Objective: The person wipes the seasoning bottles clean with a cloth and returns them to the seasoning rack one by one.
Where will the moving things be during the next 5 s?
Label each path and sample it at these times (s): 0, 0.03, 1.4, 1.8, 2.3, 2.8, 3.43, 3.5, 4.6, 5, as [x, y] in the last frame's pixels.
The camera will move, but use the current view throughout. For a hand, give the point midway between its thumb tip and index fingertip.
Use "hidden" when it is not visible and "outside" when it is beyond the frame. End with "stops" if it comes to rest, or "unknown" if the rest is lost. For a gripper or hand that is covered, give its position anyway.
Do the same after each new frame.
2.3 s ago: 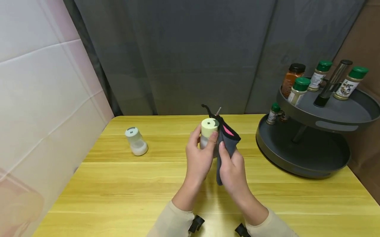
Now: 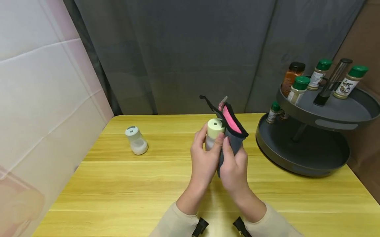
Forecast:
seasoning shaker with pale yellow-green cap: [214, 133] [213, 132] [211, 134] [210, 133] [210, 134] [210, 134] [212, 135] [212, 135] [207, 135] [207, 137]
gray and pink cloth: [232, 136] [231, 138] [230, 134] [229, 140] [230, 139] [230, 137] [233, 137] [232, 139] [226, 144] [228, 142]
left hand: [210, 126] [209, 126] [207, 129] [206, 128] [205, 129] [205, 129] [207, 129] [206, 129] [203, 130] [203, 131]
right hand: [216, 134] [215, 135] [214, 131] [215, 136] [216, 135] [214, 135] [218, 134] [217, 136] [211, 140] [213, 138]

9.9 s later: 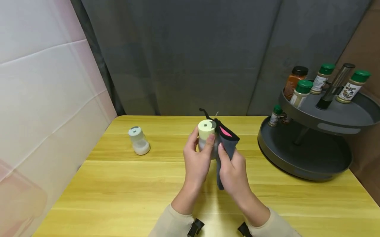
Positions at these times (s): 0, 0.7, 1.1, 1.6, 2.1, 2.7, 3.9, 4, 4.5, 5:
seasoning shaker with pale yellow-green cap: [206, 134] [206, 136] [206, 135] [205, 138] [212, 138] [210, 136] [210, 135] [212, 136] [214, 134] [213, 130]
gray and pink cloth: [226, 145] [224, 146] [223, 147] [227, 144] [232, 140] [229, 145] [228, 146] [231, 142] [233, 141] [232, 138]
left hand: [201, 128] [201, 129] [200, 129] [200, 131] [208, 134] [207, 132] [206, 130] [207, 130] [209, 128] [209, 125]
right hand: [209, 143] [210, 139] [208, 144] [212, 144] [216, 137] [212, 143] [214, 141] [215, 136] [217, 137] [216, 134]

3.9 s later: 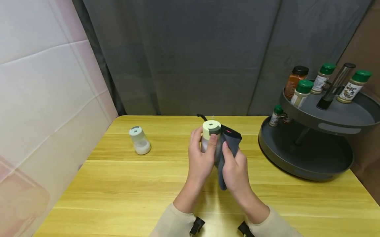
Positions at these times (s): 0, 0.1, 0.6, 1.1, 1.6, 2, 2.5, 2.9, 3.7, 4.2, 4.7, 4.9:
gray and pink cloth: [229, 146] [231, 141] [234, 140] [232, 137] [232, 139] [234, 137] [231, 141] [232, 140] [228, 151] [229, 147] [229, 147] [229, 144]
right hand: [214, 141] [216, 136] [217, 137] [216, 134] [215, 138] [218, 134] [215, 141] [217, 138] [215, 142] stops

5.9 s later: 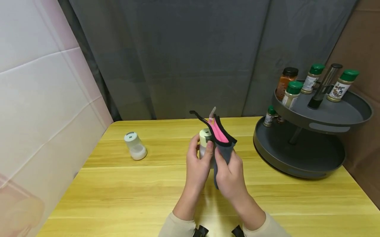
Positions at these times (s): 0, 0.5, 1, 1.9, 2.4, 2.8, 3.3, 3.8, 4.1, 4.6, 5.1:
seasoning shaker with pale yellow-green cap: [205, 142] [206, 141] [210, 144] [201, 145] [209, 145] [210, 143] [207, 143] [207, 141] [210, 143] [212, 142] [214, 144]
gray and pink cloth: [222, 145] [222, 141] [227, 139] [224, 155] [224, 157] [227, 149] [224, 152] [221, 154] [225, 142] [228, 141] [229, 143]

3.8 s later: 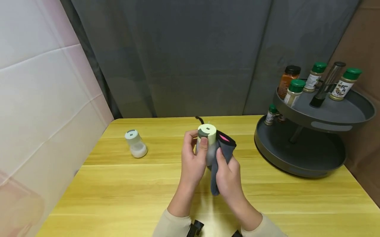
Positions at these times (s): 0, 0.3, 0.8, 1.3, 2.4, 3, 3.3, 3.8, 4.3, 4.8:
seasoning shaker with pale yellow-green cap: [208, 140] [211, 141] [213, 141] [215, 143] [210, 140] [206, 141] [206, 138] [211, 138] stops
gray and pink cloth: [222, 153] [226, 141] [229, 139] [230, 141] [226, 148] [220, 159] [221, 143] [227, 141] [227, 143] [226, 147]
left hand: [199, 134] [203, 136] [204, 136] [207, 138] [202, 135] [197, 136] [201, 134] [204, 133] [204, 136] [202, 136]
right hand: [208, 145] [211, 140] [213, 140] [216, 140] [210, 147] [208, 151] [210, 144] [212, 143] [213, 143] [212, 148]

